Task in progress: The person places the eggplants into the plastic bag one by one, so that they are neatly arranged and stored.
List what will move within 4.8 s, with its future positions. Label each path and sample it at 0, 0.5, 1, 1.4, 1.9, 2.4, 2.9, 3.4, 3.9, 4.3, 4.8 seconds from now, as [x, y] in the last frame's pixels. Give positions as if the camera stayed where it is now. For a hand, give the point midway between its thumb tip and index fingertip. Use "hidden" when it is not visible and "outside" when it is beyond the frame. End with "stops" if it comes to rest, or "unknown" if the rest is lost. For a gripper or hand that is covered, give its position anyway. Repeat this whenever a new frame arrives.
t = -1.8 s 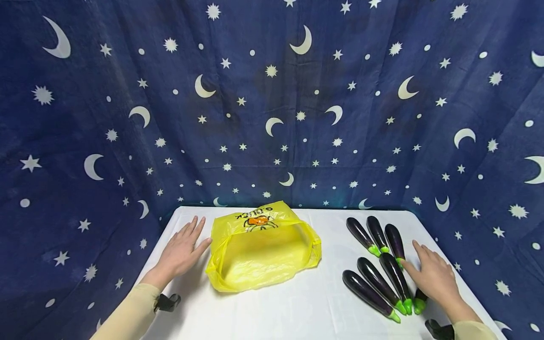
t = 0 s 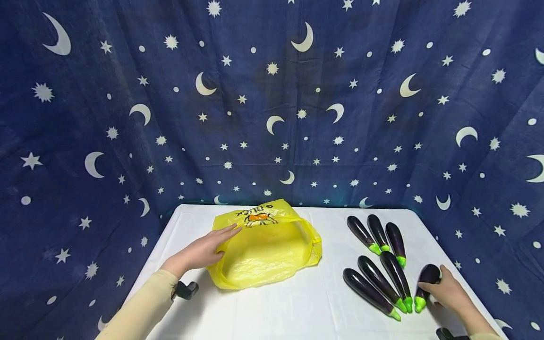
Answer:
purple eggplant with green stem: [426, 284] [422, 283] [421, 283] [421, 279] [405, 250] [366, 235] [336, 234] [310, 244] [289, 247] [273, 247] [255, 245]
right hand: [436, 276] [433, 278] [432, 278] [432, 272] [416, 245] [376, 231] [345, 231] [314, 242] [293, 245] [278, 244] [258, 240]

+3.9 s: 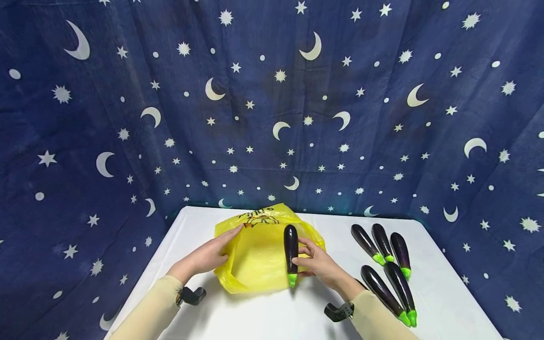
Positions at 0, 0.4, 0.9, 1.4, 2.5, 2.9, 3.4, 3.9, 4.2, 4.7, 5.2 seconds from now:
purple eggplant with green stem: [292, 252] [276, 251] [258, 249] [244, 249] [240, 253] stops
right hand: [296, 250] [281, 249] [261, 245] [246, 246] [237, 247] [241, 248] [250, 249] [278, 255] [306, 252] [344, 245] [370, 244]

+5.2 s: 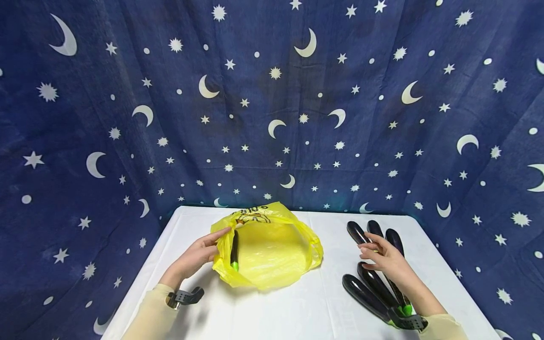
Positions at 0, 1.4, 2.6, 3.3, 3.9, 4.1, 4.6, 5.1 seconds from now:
right hand: [366, 242] [401, 246] [400, 272] [400, 278] stops

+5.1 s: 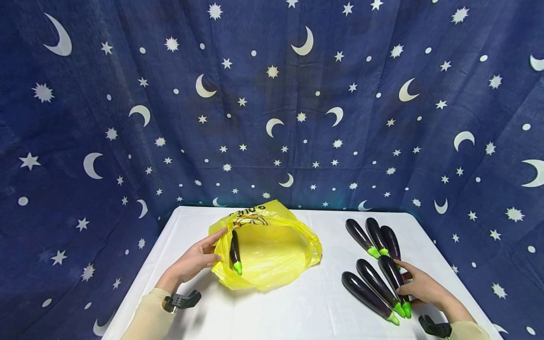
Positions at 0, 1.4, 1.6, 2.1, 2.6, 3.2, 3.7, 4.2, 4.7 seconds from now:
purple eggplant with green stem: [395, 282] [382, 256] [375, 253] [355, 249] [334, 250] [310, 253] [282, 258] [261, 251] [248, 246]
right hand: [399, 278] [387, 253] [381, 250] [362, 246] [341, 246] [315, 248] [285, 254] [265, 248] [251, 240]

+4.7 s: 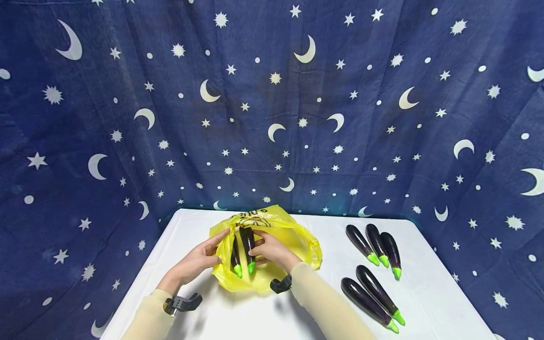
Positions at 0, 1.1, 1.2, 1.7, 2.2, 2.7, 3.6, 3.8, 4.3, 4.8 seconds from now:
right hand: [251, 244] [245, 242] [245, 242] [246, 244] [250, 246] [256, 255] [294, 250] [306, 247] [333, 242] [351, 249]

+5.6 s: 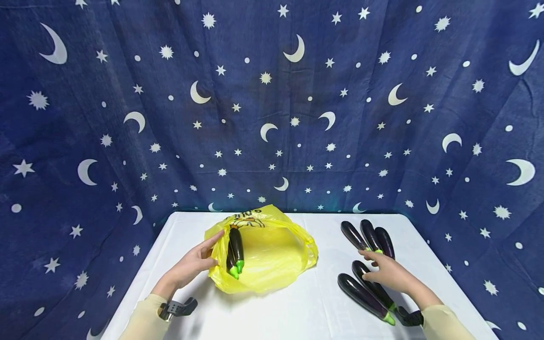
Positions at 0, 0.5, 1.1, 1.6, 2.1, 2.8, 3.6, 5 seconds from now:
right hand: [362, 264] [369, 271] [374, 275] [374, 277] stops

